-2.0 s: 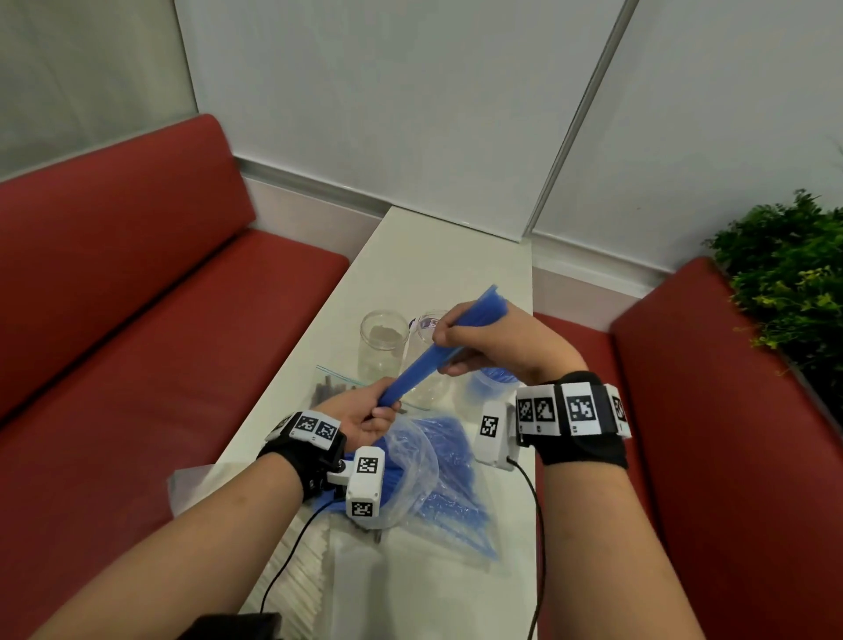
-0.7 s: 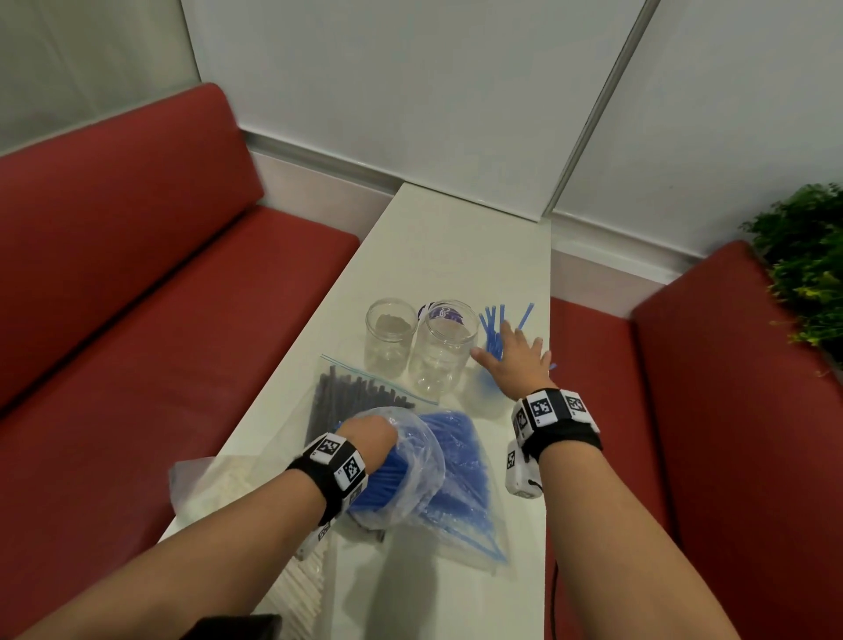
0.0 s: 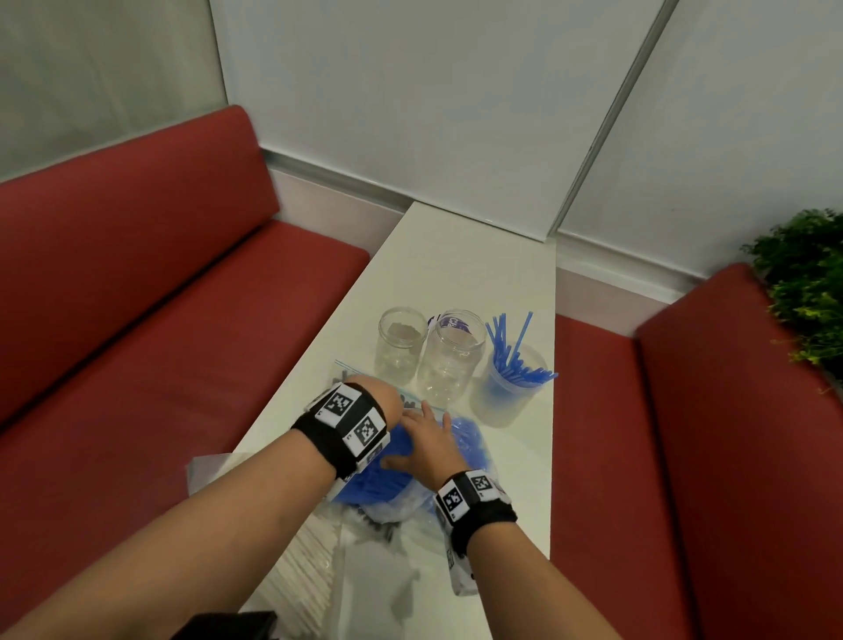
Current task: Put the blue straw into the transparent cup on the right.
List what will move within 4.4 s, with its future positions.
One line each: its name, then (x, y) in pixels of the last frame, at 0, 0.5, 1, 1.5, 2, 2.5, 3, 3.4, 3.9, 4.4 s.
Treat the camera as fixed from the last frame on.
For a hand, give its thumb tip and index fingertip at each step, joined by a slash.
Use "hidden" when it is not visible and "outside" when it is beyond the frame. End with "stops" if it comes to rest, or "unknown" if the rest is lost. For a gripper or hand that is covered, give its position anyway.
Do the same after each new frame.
bunch of blue straws: hidden (446, 336) (473, 286) (469, 323) (505, 326) (534, 345) hidden hidden hidden hidden
left hand: (379, 416)/(374, 406) (387, 272)/(401, 288) (436, 360)/(464, 385) (436, 369)/(438, 386) (404, 388)/(413, 407) (406, 462)/(405, 434) (387, 446)/(381, 436) (392, 441)/(391, 437) (377, 426)/(376, 420) (467, 334)/(462, 310)
right hand: (382, 459)/(389, 416) (421, 333)/(418, 356) (434, 273)/(442, 285) (441, 299)/(447, 323) (504, 318)/(503, 317) (537, 333)/(537, 335) (533, 329)/(537, 313) (497, 347)/(523, 331) (444, 405)/(431, 359) (401, 376)/(406, 394)

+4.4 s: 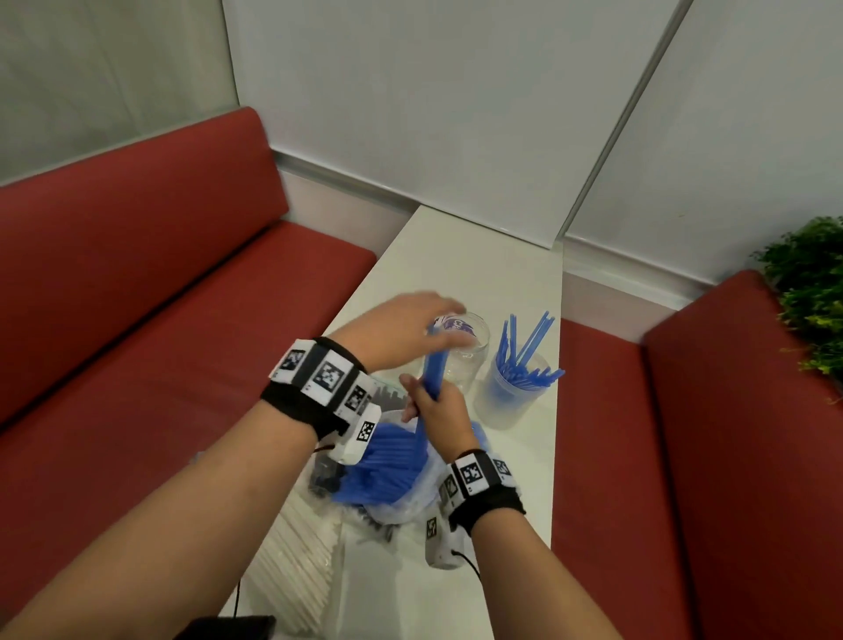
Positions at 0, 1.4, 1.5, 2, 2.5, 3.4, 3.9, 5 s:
bunch of blue straws: (431, 381) (462, 361) (498, 333) (535, 346) hidden hidden hidden hidden
bunch of blue straws: hidden hidden hidden hidden hidden hidden (467, 328) (455, 368)
left hand: (470, 335)/(466, 311) (405, 389)/(414, 400) (403, 393)/(411, 402) (406, 479)/(401, 446) (397, 448)/(395, 442) (399, 407)/(394, 405) (401, 316)/(413, 324) (408, 394)/(408, 411)
right hand: (404, 377)/(408, 394) (462, 348)/(460, 345) (495, 322)/(492, 321) (533, 340)/(532, 348) (522, 333)/(528, 316) (397, 450)/(403, 442) (436, 304)/(444, 333) (450, 355)/(451, 358)

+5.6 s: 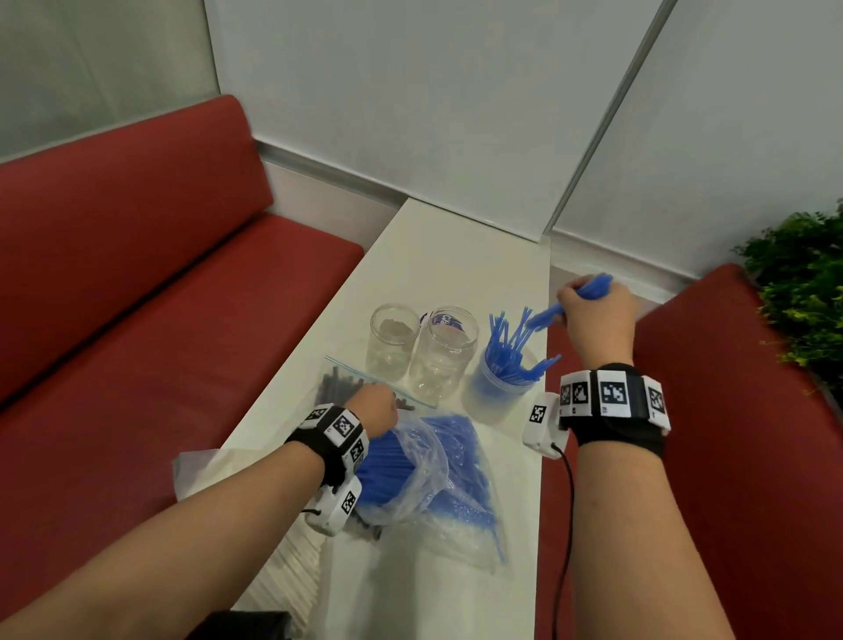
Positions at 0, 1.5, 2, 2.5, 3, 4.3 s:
bunch of blue straws: hidden hidden hidden (417, 376) (480, 300) (471, 365)
left hand: (387, 412)/(385, 426) (388, 434)/(387, 432) (400, 374)/(398, 368) (493, 323)/(455, 337) (417, 339)/(446, 379) (425, 400)/(420, 411)
right hand: (564, 295)/(556, 297) (503, 335)/(540, 318) (384, 419)/(395, 421) (388, 367)/(397, 381) (450, 260)/(465, 289) (467, 335)/(472, 334)

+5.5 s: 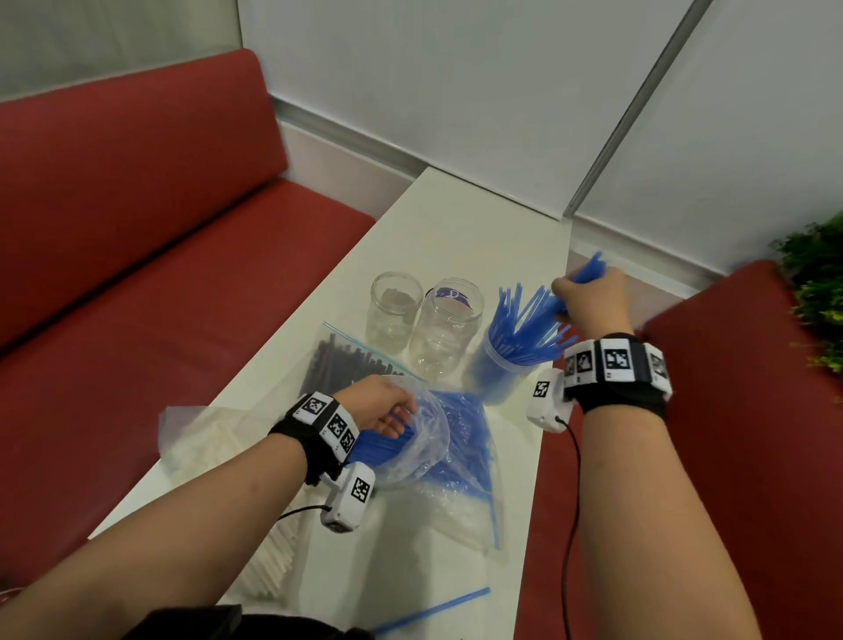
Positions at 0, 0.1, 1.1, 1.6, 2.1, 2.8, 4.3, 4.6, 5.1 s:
bunch of blue straws: (560, 297) (544, 313) hidden hidden hidden hidden hidden hidden hidden
bunch of blue straws: hidden hidden hidden hidden hidden (415, 348) (351, 481) (346, 473) (406, 350)
single blue straw: (429, 611) (429, 611) (429, 611) (416, 588) (359, 581) (287, 572) (287, 572) (287, 572) (342, 364)
single blue straw: hidden hidden hidden hidden hidden (225, 429) (225, 429) (199, 432) (340, 278)
clear plastic bag of blue straws: (431, 449) (431, 449) (431, 449) (442, 473) (436, 471) stops
left hand: (409, 398)/(413, 413) (417, 409)/(418, 425) (428, 553)/(426, 555) (386, 591)/(383, 580) (343, 493)/(348, 508) (445, 374)/(424, 402) (273, 446)/(286, 433) (268, 446)/(278, 451) (373, 304)/(379, 316)
right hand: (555, 289)/(557, 289) (537, 306)/(539, 306) (483, 342)/(470, 331) (410, 460)/(398, 448) (392, 452)/(387, 443) (416, 307)/(410, 294) (353, 511)/(339, 491) (338, 495)/(338, 479) (378, 365)/(389, 377)

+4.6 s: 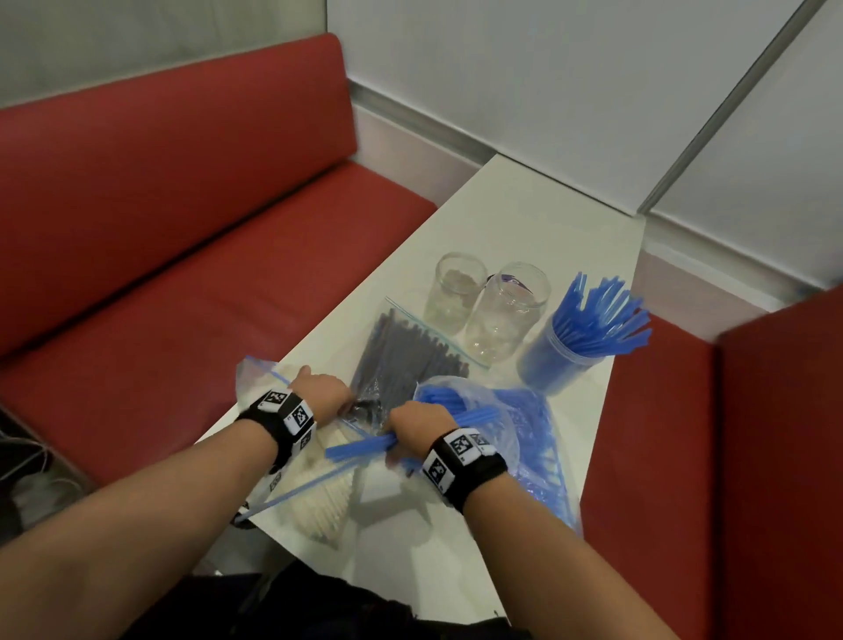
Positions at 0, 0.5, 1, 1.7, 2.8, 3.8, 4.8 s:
bunch of blue straws: (402, 438) (472, 326) (542, 329) (574, 253) (669, 273) hidden hidden
single blue straw: (300, 490) (417, 325) hidden hidden hidden hidden hidden
single blue straw: (281, 377) (426, 242) (518, 278) hidden hidden hidden hidden
left hand: (331, 403)/(339, 410) (447, 276)/(449, 289) (514, 313)/(523, 303) (484, 307)/(509, 337) (468, 390)/(459, 398) (456, 403)/(458, 389) (474, 308)/(491, 343)
right hand: (393, 457)/(393, 442) (444, 337)/(452, 350) (512, 294)/(511, 299) (561, 211)/(550, 230) (664, 264)/(659, 263) (627, 286)/(631, 261) (550, 230)/(554, 252)

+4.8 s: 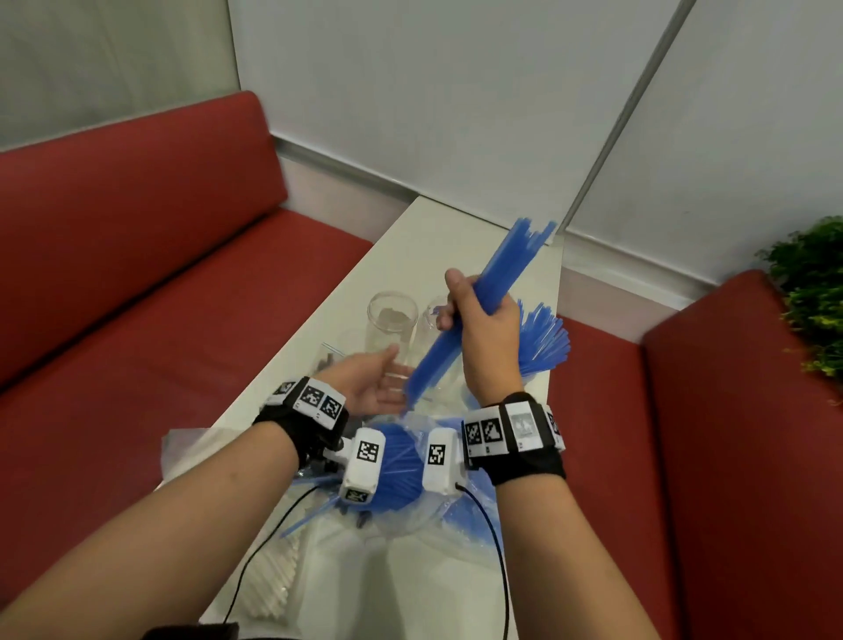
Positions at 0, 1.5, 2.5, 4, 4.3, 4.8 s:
bunch of blue straws: (474, 311) (622, 278) (551, 324) hidden hidden hidden
bunch of blue straws: hidden hidden hidden hidden (402, 397) (451, 342)
left hand: (400, 347)/(421, 379) (382, 479)/(348, 437) (400, 486)/(394, 430) (374, 421)/(374, 419) (441, 341)/(404, 342) (394, 246)/(413, 255)
right hand: (448, 272)/(455, 291) (604, 254)/(606, 262) (543, 303)/(554, 302) (387, 456)/(380, 421) (378, 398)/(385, 412) (419, 302)/(431, 325)

